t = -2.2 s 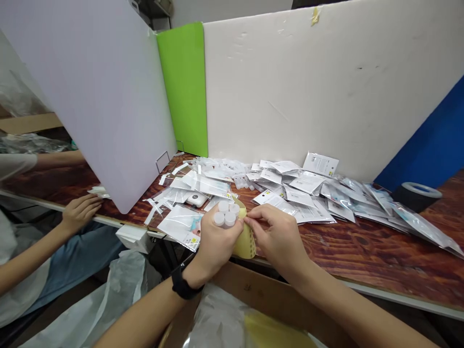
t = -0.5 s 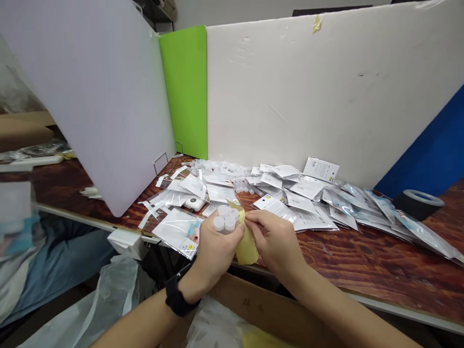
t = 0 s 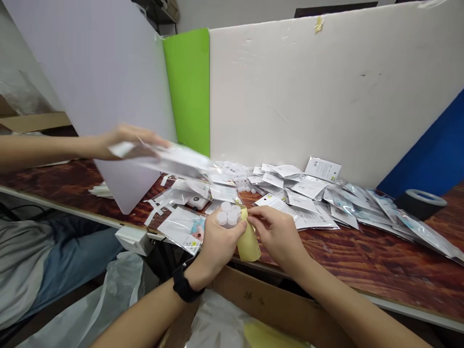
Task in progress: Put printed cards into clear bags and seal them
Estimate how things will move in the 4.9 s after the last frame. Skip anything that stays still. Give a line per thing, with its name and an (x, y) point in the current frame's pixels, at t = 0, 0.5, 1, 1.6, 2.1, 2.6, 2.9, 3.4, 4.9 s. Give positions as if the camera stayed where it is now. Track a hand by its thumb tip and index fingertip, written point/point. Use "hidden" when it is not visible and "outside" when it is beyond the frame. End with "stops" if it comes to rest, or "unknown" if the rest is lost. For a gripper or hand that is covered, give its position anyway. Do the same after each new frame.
bunch of small translucent plastic tubes: (228, 215) (226, 215) (251, 239) (249, 234) (250, 233) (227, 225) (227, 225) (233, 233) (244, 240)
yellow sticker sheet: (248, 241) (249, 240) (240, 222) (229, 200) (228, 199) (258, 241) (261, 247) (256, 230) (221, 202)
left hand: (247, 219)/(242, 214) (246, 220)/(240, 215) (252, 230)/(254, 235) (243, 227)/(244, 217) (244, 227)/(244, 218) (247, 222)/(241, 222) (250, 224)/(243, 222) (256, 232)/(249, 232) (250, 236)/(248, 227)
right hand: (252, 217)/(246, 218) (259, 214)/(256, 220) (264, 228)/(261, 241) (262, 232)/(261, 247) (258, 229)/(262, 238) (258, 219)/(252, 218) (259, 215)/(255, 217) (263, 214)/(256, 220) (252, 242)/(253, 255)

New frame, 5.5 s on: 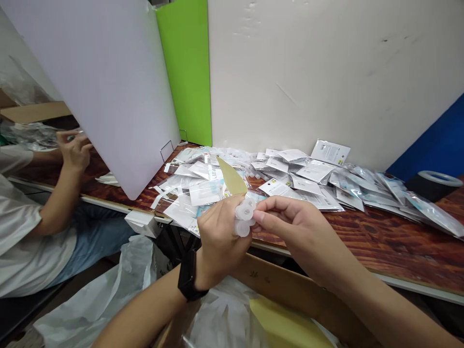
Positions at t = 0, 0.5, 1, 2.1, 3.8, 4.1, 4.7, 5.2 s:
bunch of small translucent plastic tubes: (245, 216) (246, 216) (246, 216) (225, 194) (240, 139) hidden hidden hidden
yellow sticker sheet: (232, 179) (238, 180) (246, 179) (278, 217) (300, 226) (297, 222) stops
few translucent plastic tubes: hidden hidden hidden hidden (256, 221) (256, 215) (83, 205) hidden
left hand: (251, 212)/(249, 204) (257, 216)/(251, 205) (250, 212)/(252, 205) (245, 198)/(237, 202) (260, 155)/(254, 152) (274, 229)/(274, 214) (118, 200)/(118, 210) unknown
right hand: (251, 212)/(252, 218) (250, 221)/(252, 221) (250, 221)/(256, 224) (277, 199)/(282, 196) (256, 195)/(264, 208) (264, 191)/(263, 205) (248, 207)/(239, 206) (236, 216)/(229, 221)

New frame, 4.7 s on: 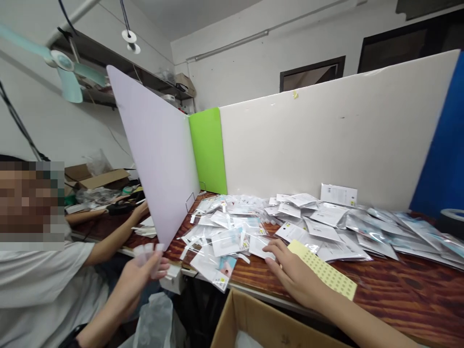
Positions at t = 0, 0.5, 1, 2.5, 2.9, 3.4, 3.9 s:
yellow sticker sheet: (323, 270) (323, 270) (323, 270) (329, 271) (274, 232) (308, 264) (347, 281)
white and teal card in clear bag: (214, 268) (214, 268) (214, 268) (245, 252) (234, 251) stops
right hand: (269, 255)/(262, 254) (260, 264)/(254, 269) (268, 262)/(263, 252) (293, 249)/(282, 246) (284, 229)/(273, 218) (296, 277)/(279, 254) (302, 293)/(307, 293)

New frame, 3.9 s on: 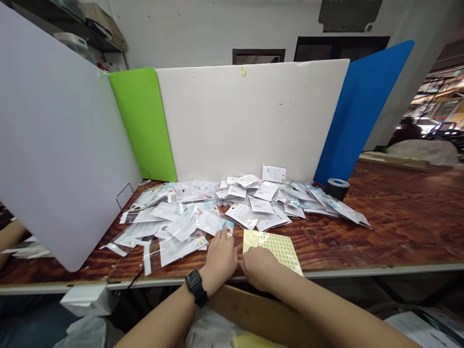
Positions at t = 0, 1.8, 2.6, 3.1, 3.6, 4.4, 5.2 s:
yellow sticker sheet: (274, 251) (259, 297) stops
printed card in clear bag: (215, 224) (212, 233) (207, 243) (202, 252) (208, 290) (218, 309) (216, 297)
left hand: (235, 247)/(236, 240) (227, 248)/(227, 247) unknown
right hand: (242, 271)/(246, 269) (237, 241)/(240, 233) unknown

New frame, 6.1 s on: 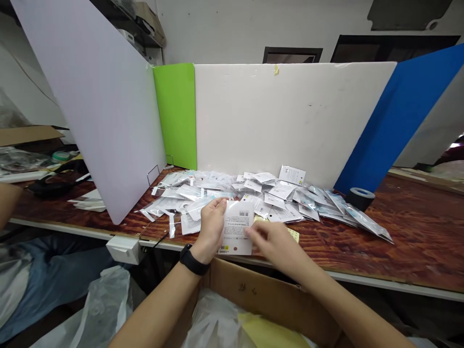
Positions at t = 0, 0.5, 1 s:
printed card in clear bag: (236, 228) (255, 250) (253, 264)
left hand: (231, 198)/(231, 200) (240, 213)/(239, 209) (232, 220)/(231, 220)
right hand: (245, 231)/(254, 242) (272, 218)/(269, 211) (283, 231)/(281, 241)

